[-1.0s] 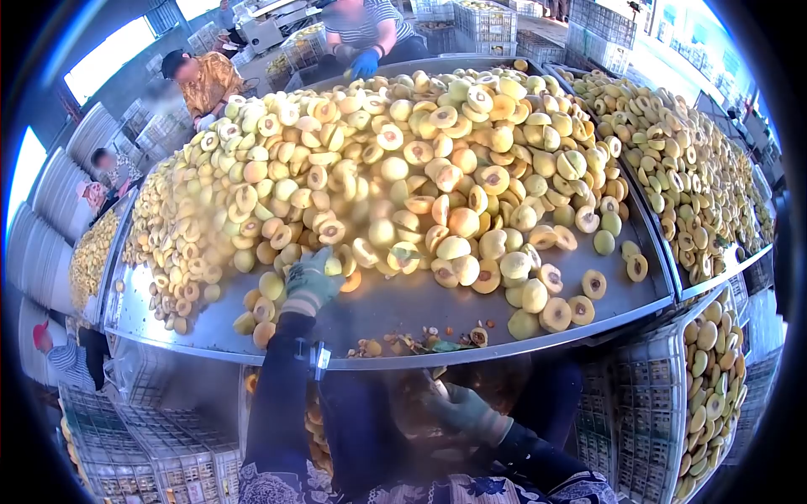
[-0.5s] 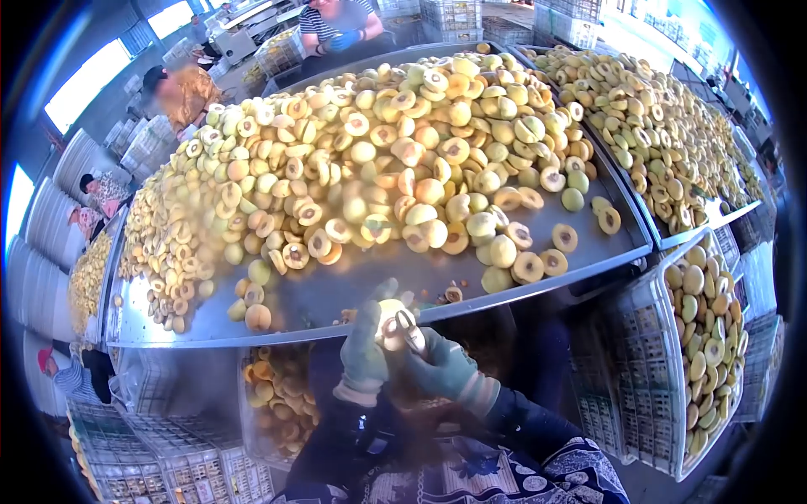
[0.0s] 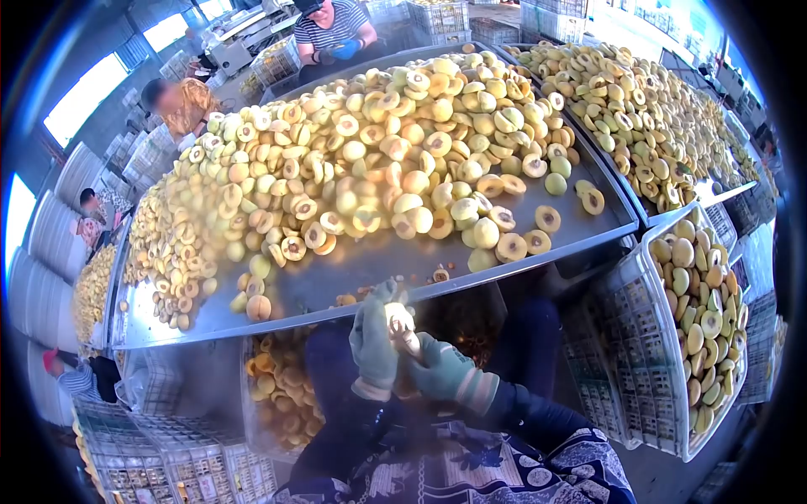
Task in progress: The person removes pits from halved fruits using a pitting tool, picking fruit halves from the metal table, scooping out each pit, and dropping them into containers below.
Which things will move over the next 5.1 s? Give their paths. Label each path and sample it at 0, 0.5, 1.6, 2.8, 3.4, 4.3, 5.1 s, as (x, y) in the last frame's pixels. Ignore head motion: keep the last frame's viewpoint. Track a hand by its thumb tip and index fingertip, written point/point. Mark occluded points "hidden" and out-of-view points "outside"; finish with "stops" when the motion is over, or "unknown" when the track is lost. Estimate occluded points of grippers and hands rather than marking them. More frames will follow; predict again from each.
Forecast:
metal pitting tool: (407, 340) (410, 354) (407, 324) (416, 332) (413, 353) (409, 333) (400, 273)
yellow peach half: hidden hidden (318, 231) (407, 320) (406, 338) hidden hidden
yellow peach half: (315, 234) (315, 234) (315, 234) (315, 234) (315, 234) (315, 234) (352, 261)
left hand: (373, 303)/(389, 287) (387, 306)/(401, 297) (327, 231)/(313, 219) (380, 298)/(403, 287) (386, 308)/(409, 306) (291, 312)/(291, 315) (359, 273)/(357, 252)
right hand: (403, 362)/(405, 349) (405, 372)/(399, 384) (403, 355)/(393, 355) (406, 355)/(412, 343) (413, 377)/(413, 365) (405, 352)/(400, 367) (384, 285)/(382, 299)

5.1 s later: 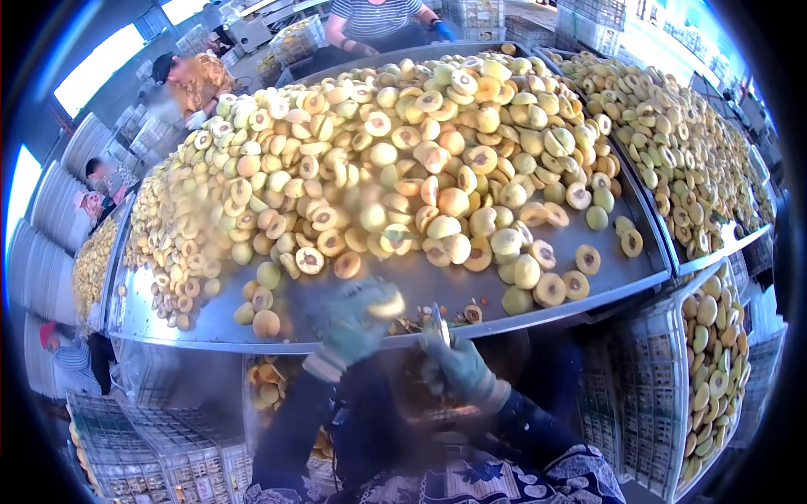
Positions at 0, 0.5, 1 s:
metal pitting tool: (441, 328) (454, 384) (449, 398)
yellow peach half: (385, 305) (426, 373) (445, 385)
left hand: (390, 315)/(390, 293) (402, 343)/(428, 329) (422, 361)/(441, 344)
right hand: (423, 342)/(418, 353) (439, 403)/(439, 393) (440, 423)/(439, 405)

